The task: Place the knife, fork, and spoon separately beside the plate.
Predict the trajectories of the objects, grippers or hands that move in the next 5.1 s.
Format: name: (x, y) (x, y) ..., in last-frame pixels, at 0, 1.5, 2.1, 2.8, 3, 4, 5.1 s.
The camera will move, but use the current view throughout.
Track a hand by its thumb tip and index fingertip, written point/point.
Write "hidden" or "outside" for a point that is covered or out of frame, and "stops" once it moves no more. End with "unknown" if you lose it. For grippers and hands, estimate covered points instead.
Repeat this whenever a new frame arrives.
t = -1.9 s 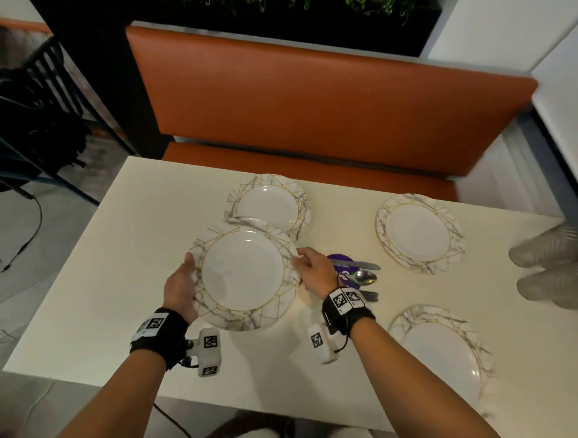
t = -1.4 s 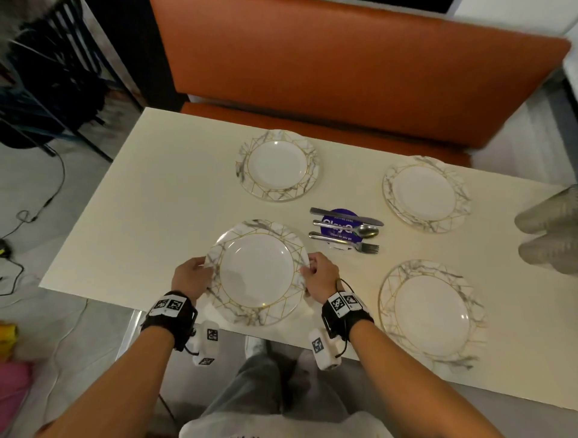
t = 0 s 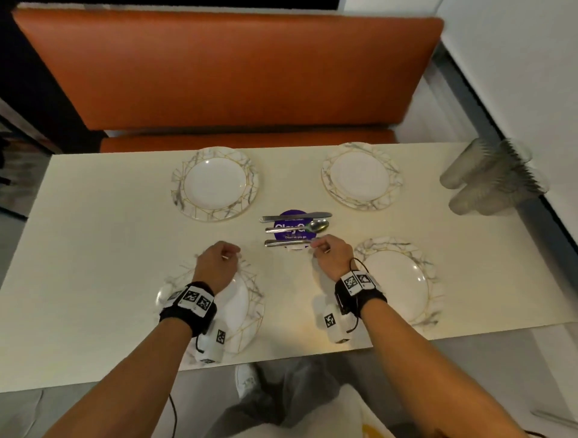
silver table knife: (296, 217) (309, 207) (285, 199) (285, 296) (285, 302) (276, 306) (276, 307)
silver table knife: hidden hidden (288, 195) (227, 278) (221, 283) (219, 283) (363, 257)
silver table knife: hidden hidden (280, 202) (227, 273) (221, 276) (219, 277) (343, 251)
silver table knife: hidden hidden (280, 202) (227, 273) (221, 276) (219, 277) (343, 251)
left hand: (231, 256)/(237, 251) (290, 215)/(294, 211) (284, 211)/(284, 210) (233, 279)/(232, 283) (227, 281)/(227, 285) (224, 281)/(223, 279) (343, 254)/(346, 255)
right hand: (320, 250)/(311, 248) (328, 205)/(326, 203) (289, 196)/(290, 195) (287, 287)/(285, 290) (287, 292)/(287, 294) (276, 296)/(272, 273) (346, 248)/(349, 251)

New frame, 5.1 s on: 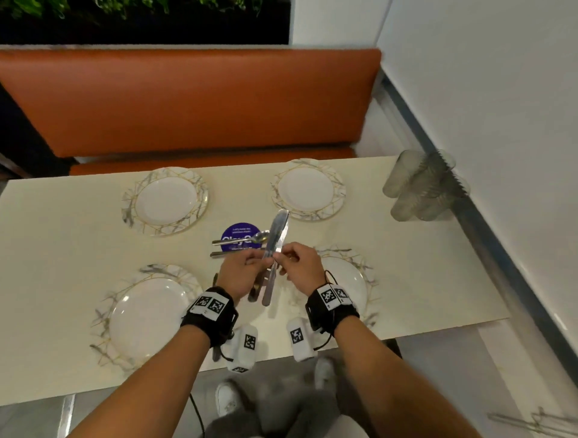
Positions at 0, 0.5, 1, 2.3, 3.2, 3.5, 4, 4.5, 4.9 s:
silver table knife: (275, 257) (384, 258) (388, 287) (387, 292) (380, 283) stops
silver table knife: (269, 256) (334, 256) (334, 261) (327, 272) (281, 231) (249, 207) (249, 193) (253, 185) (262, 195)
silver table knife: (269, 256) (334, 256) (334, 262) (326, 272) (281, 232) (249, 208) (249, 193) (287, 186) (298, 182)
left hand: (269, 258)/(273, 259) (336, 263)/(338, 259) (333, 267)/(340, 264) (325, 276)/(327, 272) (276, 248)/(279, 238) (225, 215)/(222, 206) (247, 198)/(248, 190) (252, 193)/(255, 186) (263, 201)/(262, 196)
right hand: (275, 253)/(278, 255) (385, 253)/(383, 259) (388, 285)/(392, 289) (388, 284)/(380, 263) (295, 206)/(296, 212) (280, 202)/(278, 191) (268, 220)/(263, 210) (298, 209)/(295, 205) (313, 208)/(307, 203)

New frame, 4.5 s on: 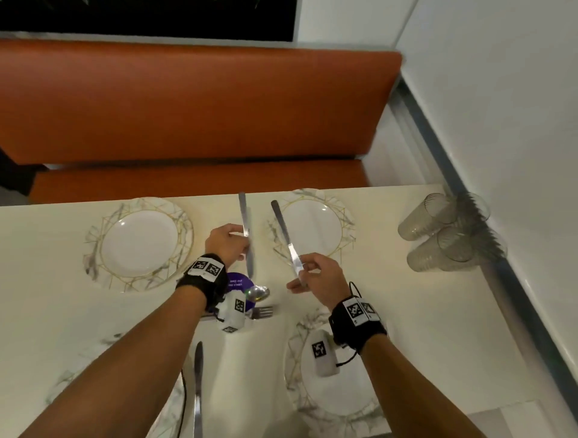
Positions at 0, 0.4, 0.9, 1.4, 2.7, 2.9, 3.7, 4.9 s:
silver table knife: (246, 234) (256, 237) (258, 235) stops
silver table knife: (288, 240) (301, 231) (302, 236) (295, 235) (153, 244) (95, 241) (75, 253) (74, 240)
left hand: (245, 244)/(248, 233) (257, 244)/(256, 238) (256, 235)/(254, 218) (257, 232)/(254, 215) (146, 255)/(148, 245) (85, 254)/(89, 243) (66, 259)/(65, 241) (70, 247)/(65, 232)
right hand: (300, 270)/(298, 265) (318, 264)/(312, 258) (319, 269)/(312, 261) (312, 266)/(305, 259) (171, 282)/(161, 273) (145, 301)/(131, 296) (135, 291)/(123, 288) (169, 296)/(157, 293)

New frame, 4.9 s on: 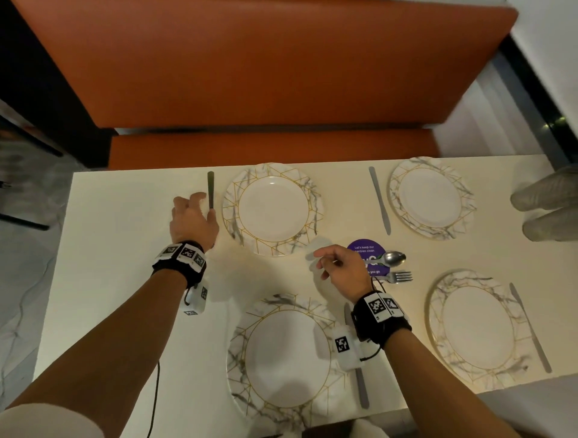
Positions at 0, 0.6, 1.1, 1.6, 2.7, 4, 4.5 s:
silver spoon: (379, 260) (370, 260) (375, 255) (384, 259) (372, 357) (378, 364) (382, 361)
silver spoon: hidden (377, 261) (387, 256) (403, 265) (324, 343) (342, 336) (424, 334)
silver spoon: hidden (375, 261) (382, 255) (391, 261) (319, 336) (336, 329) (410, 325)
silver spoon: hidden (375, 261) (382, 255) (391, 261) (319, 336) (336, 329) (410, 325)
left hand: (213, 212)/(203, 198) (355, 258)/(355, 254) (372, 254)/(372, 253) (384, 265)/(391, 273) (313, 344)/(322, 347) (331, 339)/(340, 343) (409, 330)/(411, 337)
right hand: (327, 261)/(316, 258) (400, 260)/(406, 253) (406, 245)/(401, 249) (404, 240)/(407, 234) (373, 335)/(375, 322) (376, 353)/(375, 341) (427, 312)/(421, 307)

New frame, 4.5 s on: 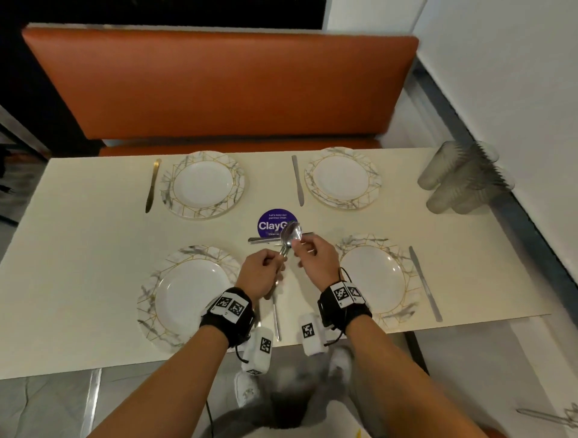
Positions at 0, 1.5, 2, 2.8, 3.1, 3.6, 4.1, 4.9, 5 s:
silver spoon: (284, 253) (447, 285) (445, 284) (440, 277) stops
silver spoon: (282, 253) (402, 251) (401, 251) (359, 214) (305, 193) (300, 176) (287, 182) stops
silver spoon: (282, 253) (407, 250) (405, 251) (362, 213) (307, 191) (309, 179) (325, 180) (328, 184) (328, 184)
left hand: (280, 256)/(283, 263) (406, 255)/(407, 260) (402, 255)/(407, 258) (352, 229)/(356, 222) (296, 184)/(294, 184) (300, 181)/(302, 177) (288, 185)/(287, 185) (287, 181)/(285, 183) (285, 179)/(283, 182)
right hand: (293, 240)/(295, 241) (436, 274)/(443, 269) (439, 268)/(442, 266) (380, 194)/(378, 193) (332, 202)/(329, 196) (326, 193)/(327, 194) (341, 196)/(340, 196) (345, 200)/(343, 198) (345, 201)/(344, 199)

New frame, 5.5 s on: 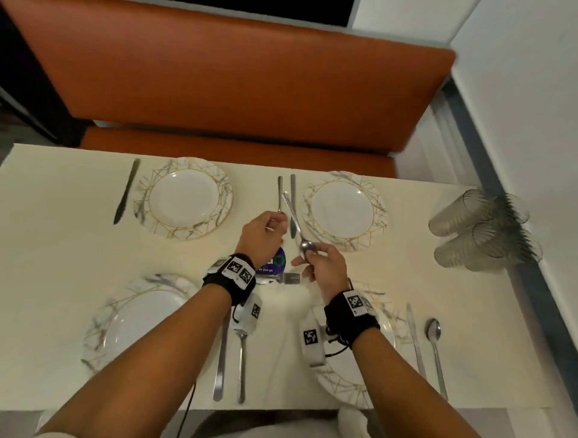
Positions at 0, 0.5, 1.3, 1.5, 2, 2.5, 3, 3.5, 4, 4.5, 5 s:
silver spoon: (298, 226) (237, 252) (109, 199) (109, 195) (112, 186) stops
bunch of silver forks: (274, 277) (274, 277) (274, 277) (274, 277) (274, 277) (274, 277) (274, 277) (274, 277) (273, 278) (276, 256) (238, 272)
left hand: (283, 222)/(285, 220) (235, 267)/(234, 259) (96, 204)/(104, 203) (98, 202)/(102, 198) (104, 193)/(104, 193) (103, 193)/(102, 191) (98, 186)/(97, 187) (190, 231)/(194, 227) (263, 281)/(261, 275) (274, 262)/(272, 259) (234, 270)/(236, 273)
right hand: (308, 253)/(308, 249) (246, 290)/(246, 285) (176, 263)/(163, 262) (176, 258)/(164, 259) (183, 253)/(169, 253) (187, 257)/(174, 256) (196, 265)/(184, 265) (256, 276)/(249, 273) (296, 277)/(302, 274) (300, 239)/(300, 238) (249, 254)/(245, 246)

